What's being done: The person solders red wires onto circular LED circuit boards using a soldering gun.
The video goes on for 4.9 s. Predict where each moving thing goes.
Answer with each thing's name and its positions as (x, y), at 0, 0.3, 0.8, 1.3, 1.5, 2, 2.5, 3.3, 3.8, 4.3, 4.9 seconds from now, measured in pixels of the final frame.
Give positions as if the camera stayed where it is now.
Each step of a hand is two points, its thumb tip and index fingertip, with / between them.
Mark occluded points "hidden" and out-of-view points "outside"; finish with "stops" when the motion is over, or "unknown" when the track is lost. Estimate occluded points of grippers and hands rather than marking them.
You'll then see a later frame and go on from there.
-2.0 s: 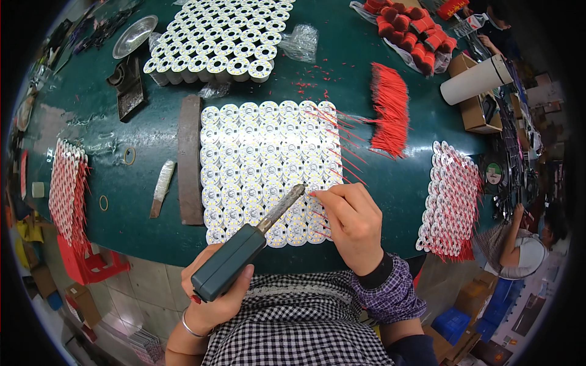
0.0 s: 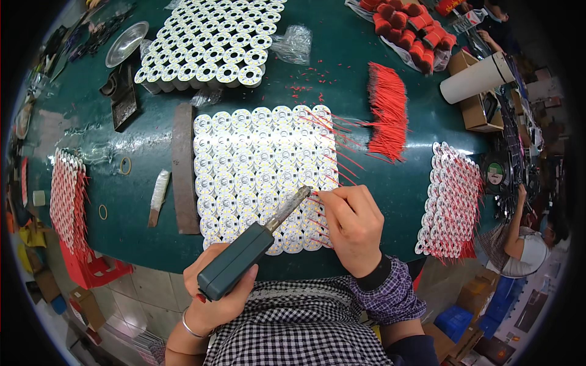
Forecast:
dark green soldering gun: (254, 243) (256, 240) (233, 236) (241, 224) (244, 223) (245, 224) (248, 225) (239, 221) (256, 216) (237, 222) (218, 207)
few thin red wires: (317, 192) (318, 189) (319, 189) (309, 177) (309, 176) (309, 175) (310, 177) (321, 170) (318, 170) (317, 171) hidden
left hand: (253, 269)/(245, 253) (255, 264)/(247, 252) (241, 264)/(231, 245) (244, 253)/(234, 234) (244, 251)/(236, 235) (246, 252)/(239, 240) (246, 252)/(239, 241) (243, 250)/(234, 231) (253, 246)/(246, 233) (245, 250)/(237, 237) (226, 238)/(199, 204)
right hand: (328, 205)/(326, 195) (327, 202)/(325, 191) (328, 203)/(327, 192) (324, 189)/(319, 178) (323, 189)/(318, 178) (323, 187)/(319, 178) (322, 190)/(318, 178) (331, 182)/(328, 172) (330, 181)/(328, 173) (328, 182)/(325, 174) (389, 157)/(396, 150)

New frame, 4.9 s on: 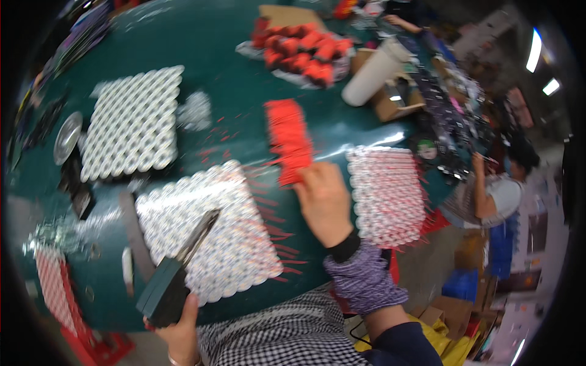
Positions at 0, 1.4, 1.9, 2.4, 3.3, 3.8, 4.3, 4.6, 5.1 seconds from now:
dark green soldering gun: (173, 274) (158, 272) (155, 267) (148, 268) (124, 255) (65, 272) (80, 256) (90, 247) (146, 229)
small bunch of red wires: hidden (283, 174) (282, 171) (285, 171) (260, 182) (219, 199) (219, 207) (222, 204) (224, 203)
left hand: (187, 296)/(158, 275) (182, 293)/(160, 278) (179, 290)/(164, 279) (174, 290)/(160, 281) (136, 293)/(133, 267) (78, 320)/(70, 276) unknown
right hand: (299, 186)/(301, 178) (289, 182)/(288, 177) (288, 180)/(287, 175) (292, 179)/(291, 174) (270, 200)/(269, 195) (234, 206)/(228, 200) (233, 215)/(226, 209) (236, 213)/(228, 207) (237, 208)/(227, 200)

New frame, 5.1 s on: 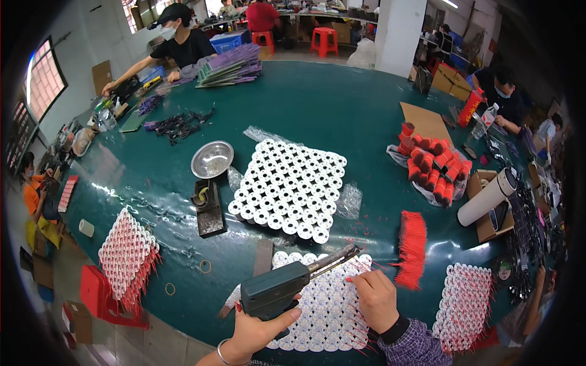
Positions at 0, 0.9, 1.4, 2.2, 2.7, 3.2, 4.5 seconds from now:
dark green soldering gun: (291, 279) (304, 285) (311, 291) (311, 292) (300, 295) (306, 299) (299, 304)
small bunch of red wires: (351, 280) (357, 269) (355, 275) (355, 276) (353, 278) (351, 279) (354, 289)
left hand: (298, 313)/(288, 284) (307, 312)/(301, 299) (308, 315)/(305, 304) (308, 315)/(305, 306) (301, 318)/(296, 307) (302, 320)/(298, 312) (299, 326)/(294, 313)
right hand: (359, 287)/(355, 279) (366, 280)/(363, 268) (363, 286)/(361, 274) (363, 286)/(361, 274) (362, 287)/(361, 275) (359, 290)/(358, 278) (362, 299)/(361, 288)

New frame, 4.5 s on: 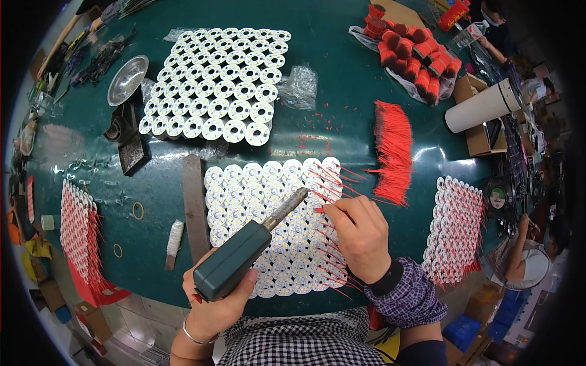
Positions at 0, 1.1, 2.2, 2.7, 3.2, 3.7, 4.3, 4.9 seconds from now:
dark green soldering gun: (249, 241) (253, 250) (260, 255) (248, 258) (216, 235) (239, 210) (246, 205) (229, 209)
small bunch of red wires: (321, 210) (320, 209) (319, 214) (320, 215) (309, 182) (302, 172) stops
left hand: (254, 272)/(245, 255) (255, 276)/(249, 264) (258, 282)/(250, 272) (251, 285)/(243, 271) (228, 273)/(206, 245) (242, 247)/(232, 232) (247, 239)/(238, 226) (237, 245)/(225, 230)
right hand: (335, 223)/(331, 208) (332, 222)/(329, 207) (333, 232)/(328, 215) (334, 228)/(328, 215) (331, 201)/(321, 182) (317, 184)/(311, 170) (317, 185)/(311, 170) (321, 187)/(314, 173)

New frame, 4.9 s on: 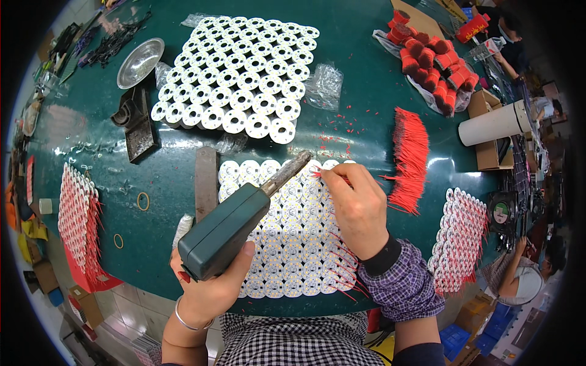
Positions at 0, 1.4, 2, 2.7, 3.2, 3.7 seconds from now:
dark green soldering gun: (244, 208) (251, 212) (258, 209) (240, 216) (254, 223) (263, 224)
small bunch of red wires: (320, 174) (308, 180) (309, 177) (321, 178) (321, 191) (321, 192)
left hand: (249, 245)/(237, 229) (248, 248)/(242, 234) (251, 244)/(244, 232) (243, 254)/(230, 233) (254, 258)/(247, 243) (257, 257)/(251, 245)
right hand: (336, 190)/(332, 175) (324, 188)/(317, 178) (323, 183)/(318, 174) (335, 188)/(331, 179) (335, 205)/(332, 193) (335, 205)/(330, 191)

